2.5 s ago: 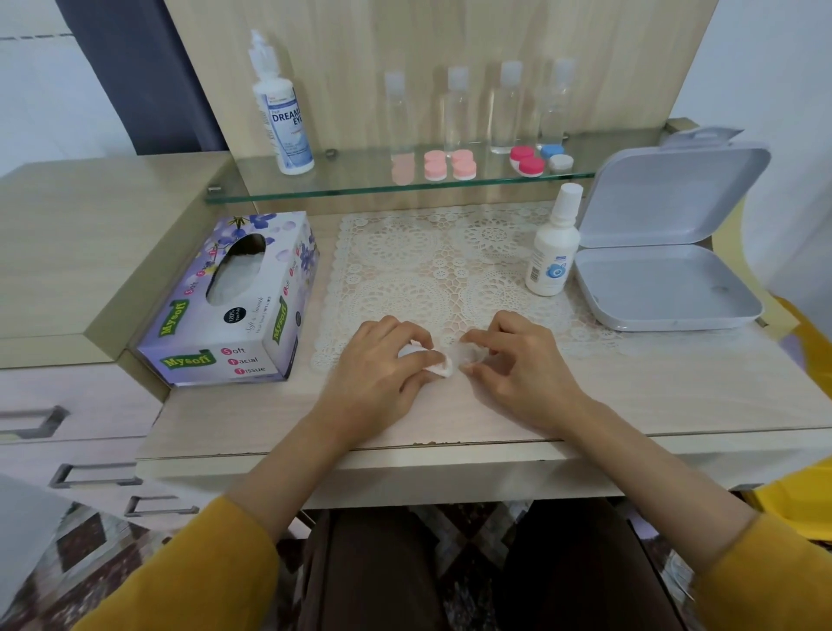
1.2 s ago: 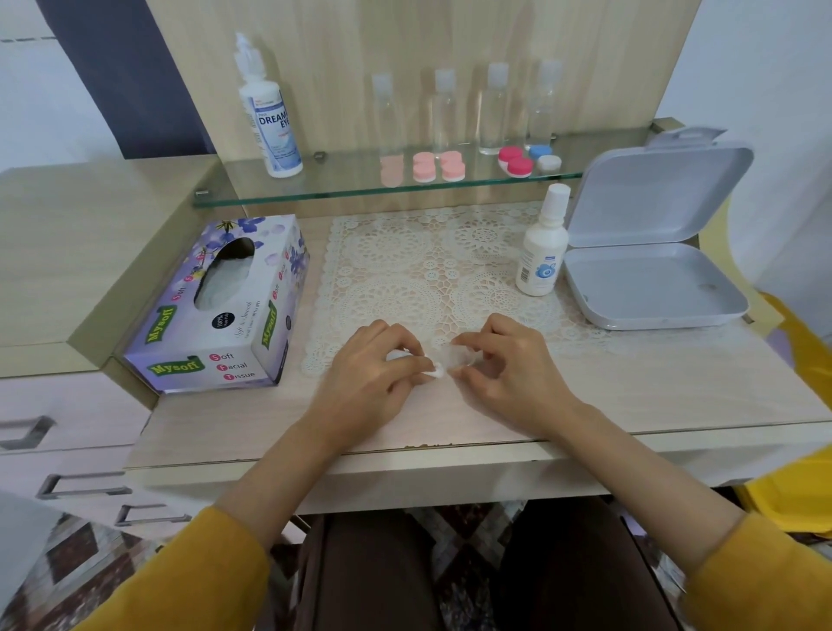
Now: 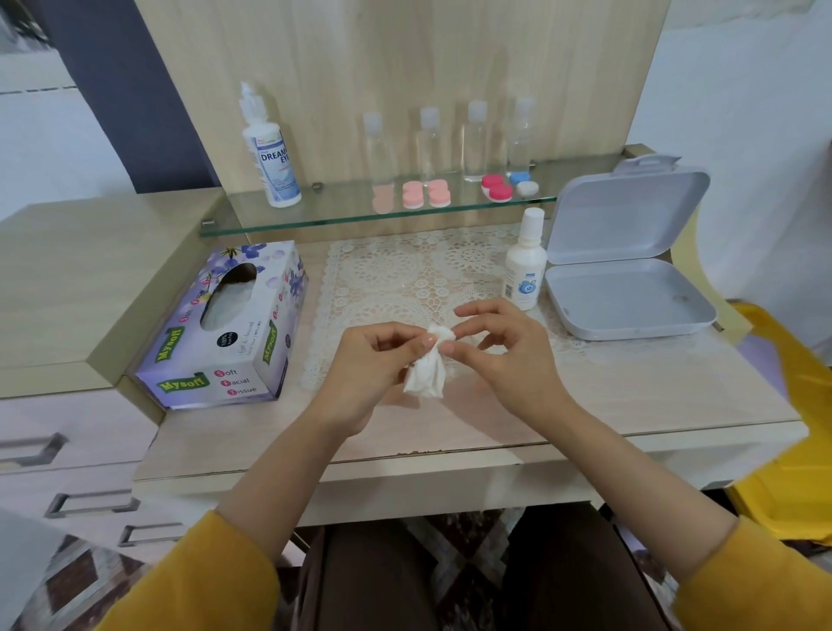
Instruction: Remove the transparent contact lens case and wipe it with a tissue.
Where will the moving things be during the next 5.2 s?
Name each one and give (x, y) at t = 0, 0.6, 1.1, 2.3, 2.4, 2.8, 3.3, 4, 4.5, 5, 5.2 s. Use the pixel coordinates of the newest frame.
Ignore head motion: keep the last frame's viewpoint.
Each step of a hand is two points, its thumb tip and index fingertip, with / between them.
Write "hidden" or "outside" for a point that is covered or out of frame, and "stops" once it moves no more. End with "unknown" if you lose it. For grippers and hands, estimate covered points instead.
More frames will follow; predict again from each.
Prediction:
transparent contact lens case: (445, 337) (435, 360) (431, 367) (430, 371) (430, 370) (429, 371) (430, 372) (428, 355) (433, 344) (440, 351) (445, 348)
crumpled white tissue: (426, 367) (488, 345) (460, 361) (464, 376) (462, 372) (461, 374) (464, 366) (492, 359) (460, 351) (450, 366) (442, 372)
left hand: (433, 338)/(440, 338) (432, 374)/(430, 335) (434, 385)/(431, 353) (434, 388)/(433, 357) (432, 388)/(431, 356) (433, 389)/(430, 356) (433, 389)/(430, 358) (432, 364)/(425, 338) (428, 334)/(428, 336) (438, 355)/(414, 338) (424, 359)/(417, 346)
right hand: (437, 343)/(445, 336) (471, 335)/(479, 335) (453, 369)/(445, 363) (451, 380)/(451, 373) (447, 371)/(447, 371) (451, 368)/(447, 364) (447, 367)/(447, 366) (471, 352)/(472, 342) (441, 361)/(443, 344) (440, 368)/(451, 356) (459, 351)/(455, 343)

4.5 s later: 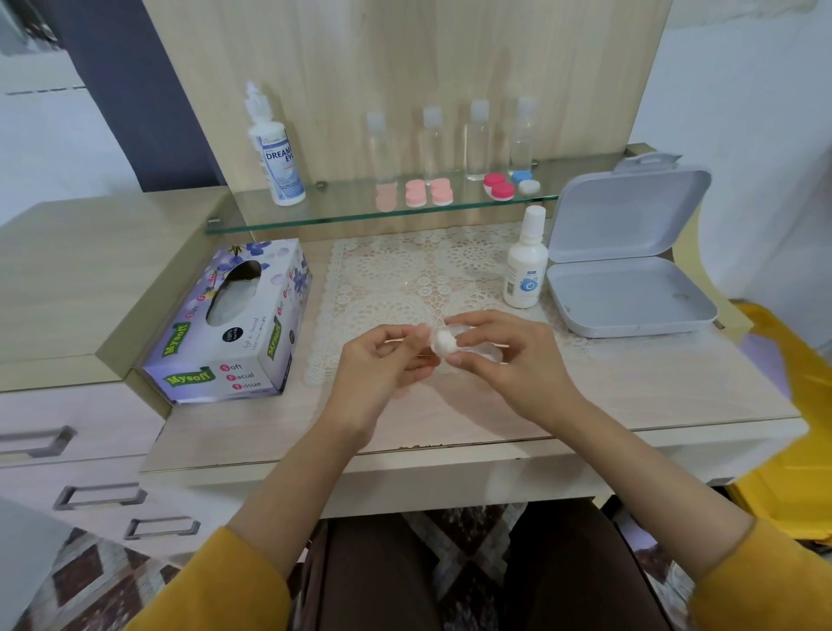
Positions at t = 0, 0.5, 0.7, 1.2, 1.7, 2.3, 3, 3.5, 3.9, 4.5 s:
transparent contact lens case: (434, 340) (442, 346) (446, 344) (457, 346) (448, 356) (451, 356) (443, 356) (447, 349) (436, 328) (431, 350)
crumpled white tissue: (462, 346) (451, 361) (444, 367) (412, 373) (415, 389) (412, 386) (423, 391) (420, 389) (442, 372) (468, 338)
left hand: (430, 329)/(430, 332) (439, 351)/(416, 333) (426, 354)/(419, 341) (421, 351)/(403, 327) (428, 364)/(419, 353) (424, 353)/(427, 338) (434, 350)/(422, 344) (428, 360)/(429, 329) (439, 345)/(430, 320) (426, 349)/(427, 330)
right hand: (442, 356)/(445, 339) (441, 363)/(453, 351) (460, 346)/(456, 338) (465, 349)/(457, 333) (460, 359)/(451, 339) (460, 355)/(447, 339) (450, 356)/(438, 338) (454, 350)/(445, 329) (429, 370)/(448, 371) (459, 340)/(466, 342)

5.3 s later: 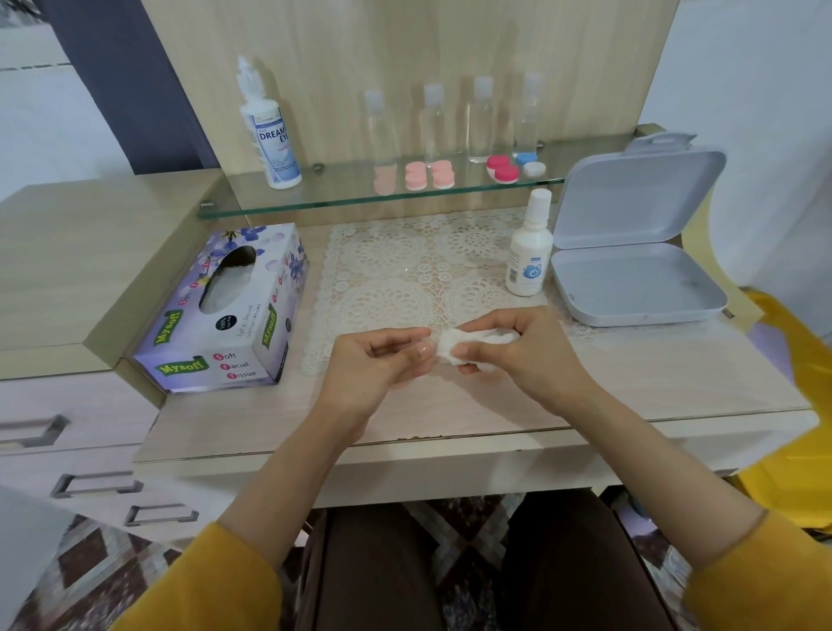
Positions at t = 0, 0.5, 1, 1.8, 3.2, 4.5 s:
crumpled white tissue: (468, 343) (468, 346) (480, 342) (508, 338) (171, 556) outside
left hand: (430, 349)/(432, 331) (430, 344)/(432, 330) (424, 342)/(425, 317) (426, 352)/(429, 337) (138, 590)/(142, 562) outside
right hand: (455, 348)/(454, 335) (446, 356)/(454, 337) (462, 337)/(458, 326) (482, 325)/(485, 332) (174, 534)/(188, 530) outside/(129, 614)

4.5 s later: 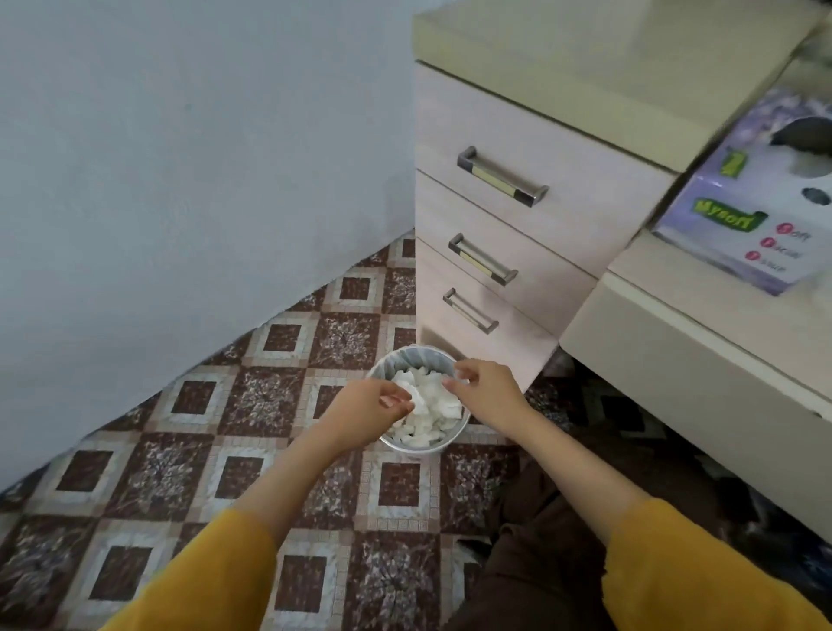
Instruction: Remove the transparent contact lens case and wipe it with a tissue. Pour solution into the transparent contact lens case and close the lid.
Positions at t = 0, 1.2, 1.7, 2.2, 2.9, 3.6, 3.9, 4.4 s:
left hand: (414, 401)/(412, 397) outside outside outside outside outside outside outside
right hand: (440, 378)/(453, 361) outside outside outside outside outside outside outside

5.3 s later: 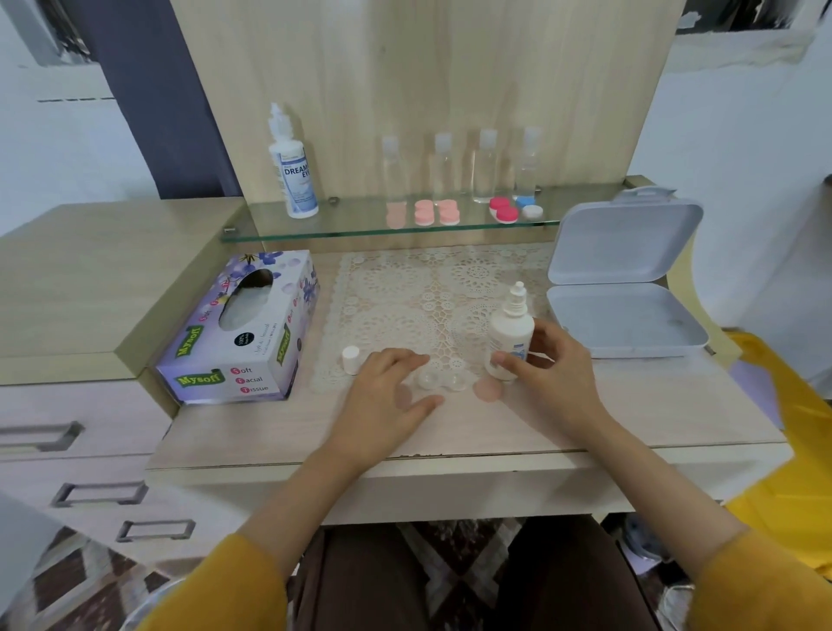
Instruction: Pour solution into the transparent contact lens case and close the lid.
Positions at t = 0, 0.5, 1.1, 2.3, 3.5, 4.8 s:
small white solution bottle: (510, 341) (515, 327) (488, 353) (481, 344) (478, 344) (507, 347)
right hand: (493, 355)/(507, 322) (503, 351)/(508, 310) (497, 368)/(482, 331) (498, 360)/(468, 322) (494, 358)/(465, 325) (528, 365)/(492, 327)

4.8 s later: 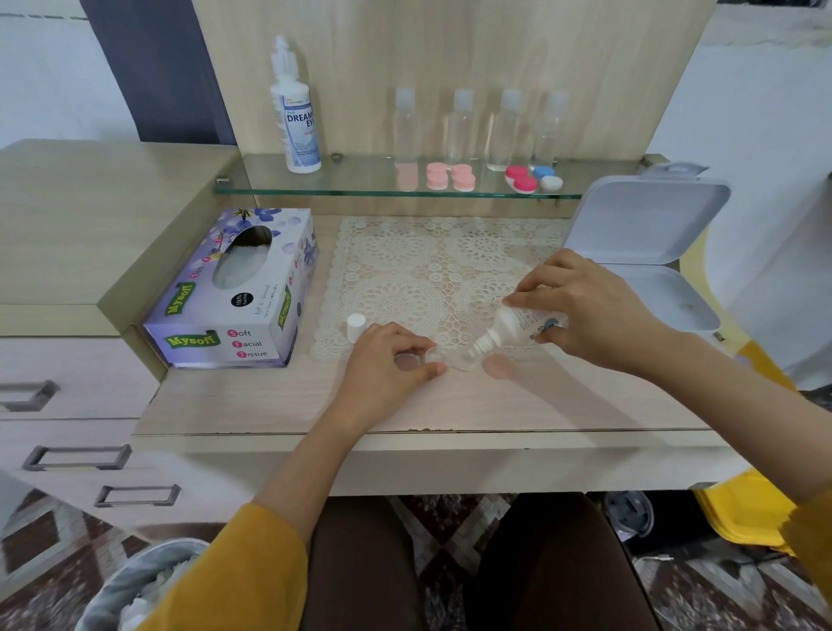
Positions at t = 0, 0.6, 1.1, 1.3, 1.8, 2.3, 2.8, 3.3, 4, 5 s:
small white solution bottle: (521, 323) (522, 322) (526, 325) (534, 302) (546, 314) stops
white bottle cap: (356, 327) (356, 327) (356, 327) (356, 327) (356, 327) (454, 257) (569, 240) (568, 259) (567, 263) (568, 265)
left hand: (446, 362)/(438, 341) (448, 361)/(439, 340) (446, 361)/(440, 340) (448, 362)/(440, 340) (385, 322)/(381, 299) (468, 267)/(464, 240) (577, 252)/(583, 221) (591, 274)/(595, 236) (576, 267)/(594, 243) (568, 254)/(579, 238)
right hand: (541, 343)/(508, 302) (537, 342)/(509, 303) (528, 336)/(508, 293) (527, 326)/(528, 284) (534, 323)/(560, 289) (533, 329)/(563, 284) stops

